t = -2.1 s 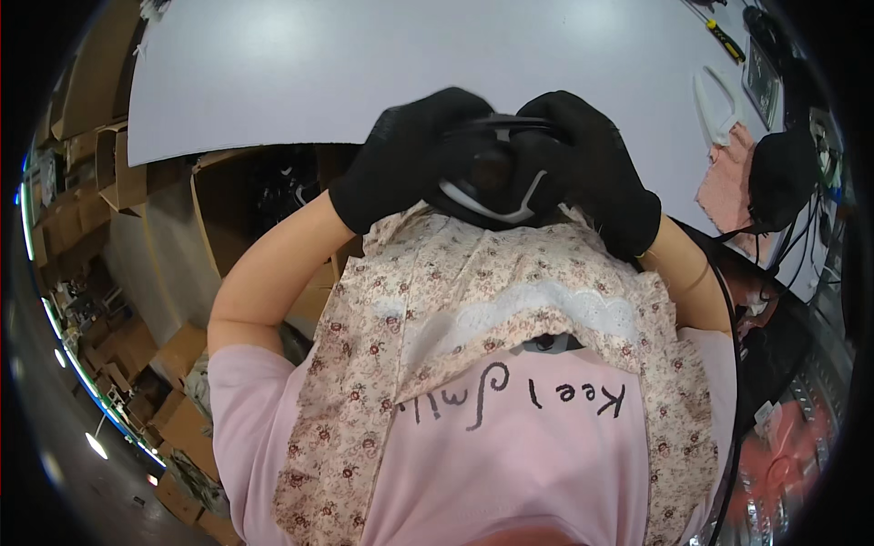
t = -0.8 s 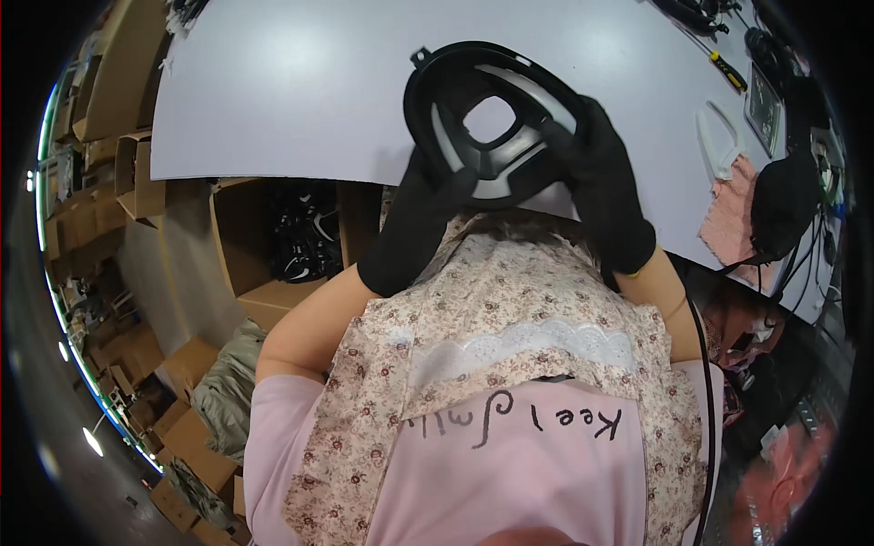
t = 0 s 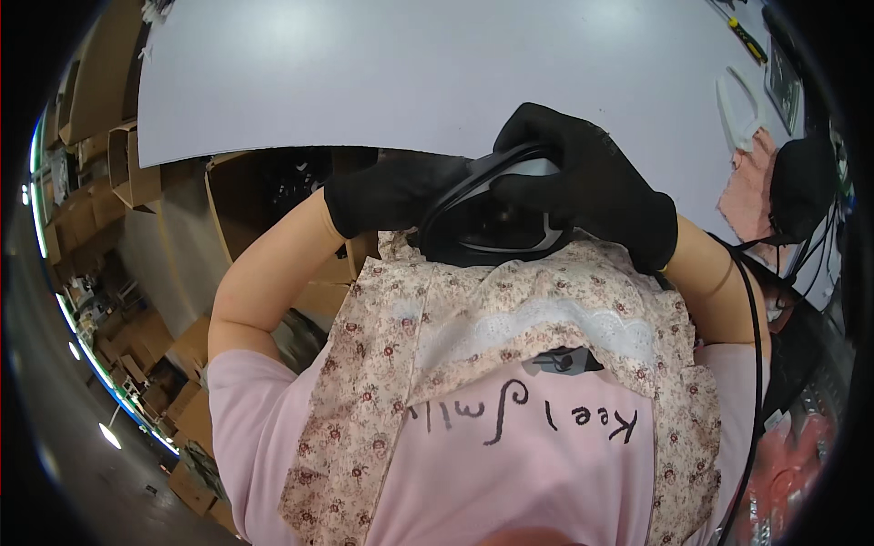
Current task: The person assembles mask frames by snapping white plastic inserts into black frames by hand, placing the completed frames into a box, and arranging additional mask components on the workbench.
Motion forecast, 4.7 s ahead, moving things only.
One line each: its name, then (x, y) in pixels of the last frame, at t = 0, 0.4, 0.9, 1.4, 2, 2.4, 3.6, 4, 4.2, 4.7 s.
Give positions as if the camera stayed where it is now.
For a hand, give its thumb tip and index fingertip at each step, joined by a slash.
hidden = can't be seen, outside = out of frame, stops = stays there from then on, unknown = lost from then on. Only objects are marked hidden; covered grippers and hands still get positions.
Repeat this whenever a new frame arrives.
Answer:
black mask frame with white inserts: (494, 207) (501, 208) (505, 198) (512, 185) (512, 198) (512, 206) (517, 191) (534, 163) (514, 106) (496, 163)
left hand: (473, 204)/(472, 184) (469, 221)/(495, 166) (486, 207)/(480, 156) (486, 184)/(491, 145) (476, 185)/(505, 183) (480, 175)/(518, 189) (481, 187)/(482, 136) (486, 230)/(499, 168) (496, 224)/(502, 147) (437, 102)/(493, 123)
right hand: (503, 182)/(513, 157) (499, 174)/(498, 146) (519, 168)/(516, 150) (520, 139)/(521, 114) (526, 178)/(533, 120) (515, 184)/(532, 122) (510, 175)/(518, 134) (523, 171)/(567, 108) (531, 148)/(582, 62) (496, 119)/(518, 90)

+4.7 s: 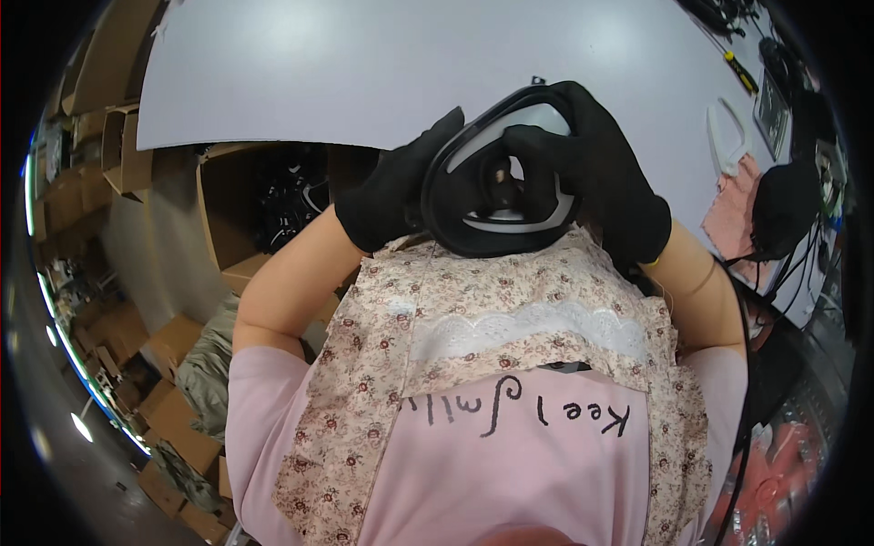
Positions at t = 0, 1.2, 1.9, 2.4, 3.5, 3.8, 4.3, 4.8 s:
black mask frame with white inserts: (503, 173) (518, 169) (512, 194) (507, 193) (492, 133) (242, 160) (264, 192) hidden
left hand: (453, 111)/(501, 137) (488, 148)/(498, 108) (494, 170)/(509, 141) (483, 168)/(491, 134) (424, 136)/(447, 100) (227, 167)/(248, 129) (263, 171)/(246, 163) outside
right hand: (511, 131)/(528, 108) (539, 144)/(543, 121) (535, 160)/(534, 161) (517, 163)/(522, 132) (553, 141)/(555, 107) (581, 116)/(585, 81) (618, 81)/(599, 83) unknown

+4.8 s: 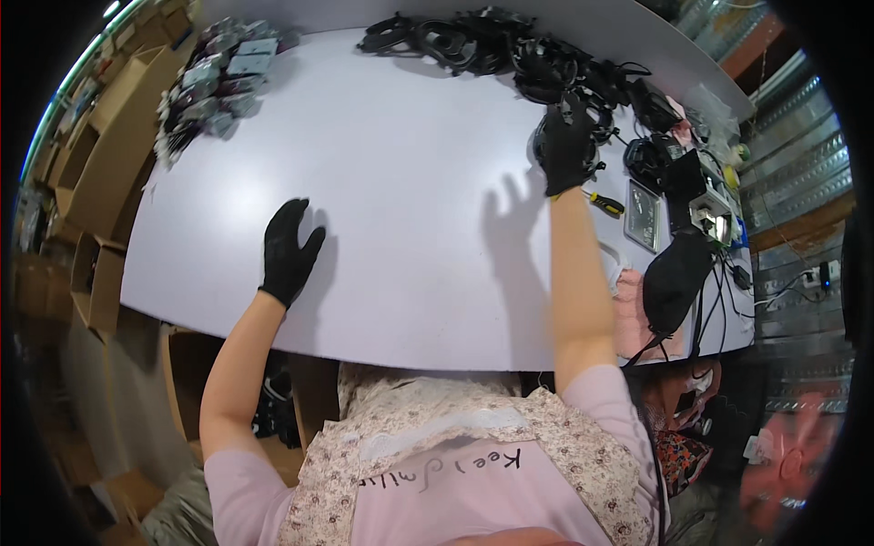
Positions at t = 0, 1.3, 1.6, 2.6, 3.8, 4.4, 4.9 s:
black mask frame: (563, 147) (563, 147) (563, 147) (563, 147) (563, 147) (559, 327) (518, 327)
black mask frame: hidden (459, 159) (489, 223) (532, 271) stops
black mask frame: hidden (466, 73) (495, 123) (438, 205) stops
black mask frame: hidden (409, 42) (423, 97) (355, 247) stops
black mask frame: hidden hidden hidden (470, 46) (566, 210) (552, 205) (544, 223)
black mask frame: hidden hidden hidden (421, 63) (303, 144) stops
left hand: (319, 230)/(306, 203) (474, 37)/(471, 25) (436, 91)/(447, 74) (345, 174)/(349, 156) (310, 121)/(311, 102) (547, 378)/(573, 368) (489, 361)/(512, 346)
right hand: (546, 110)/(561, 95) (570, 67)/(574, 51) (539, 89)/(536, 73) (448, 67)/(447, 45) (586, 200)/(588, 184) (563, 208)/(561, 187) (559, 189)/(559, 173)

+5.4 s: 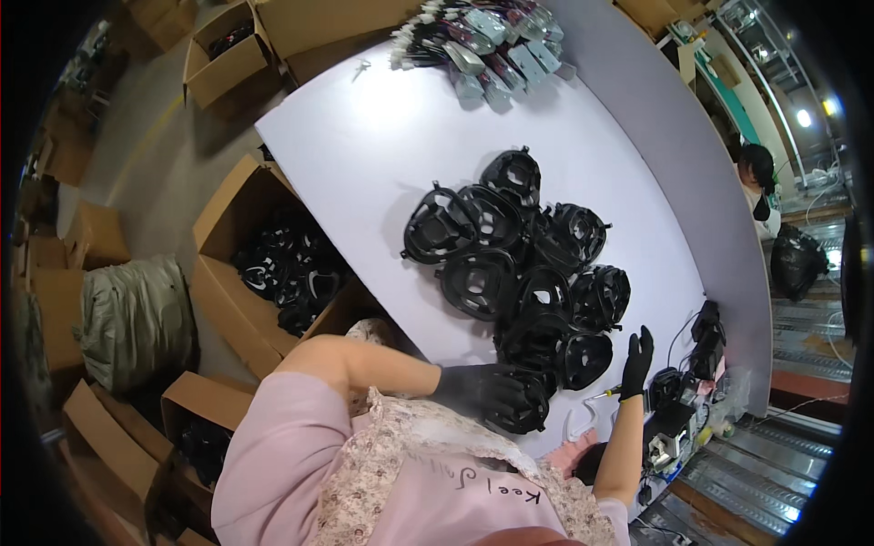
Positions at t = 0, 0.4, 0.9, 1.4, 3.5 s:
left hand: (500, 414)/(525, 419) (331, 309)/(338, 301) (298, 321)/(298, 311) (337, 487)/(342, 487) (270, 507)/(274, 508)
right hand: (634, 336)/(643, 326) (575, 281)/(582, 264) (429, 149)/(430, 120) (379, 102)/(374, 96) (534, 301)/(528, 321)

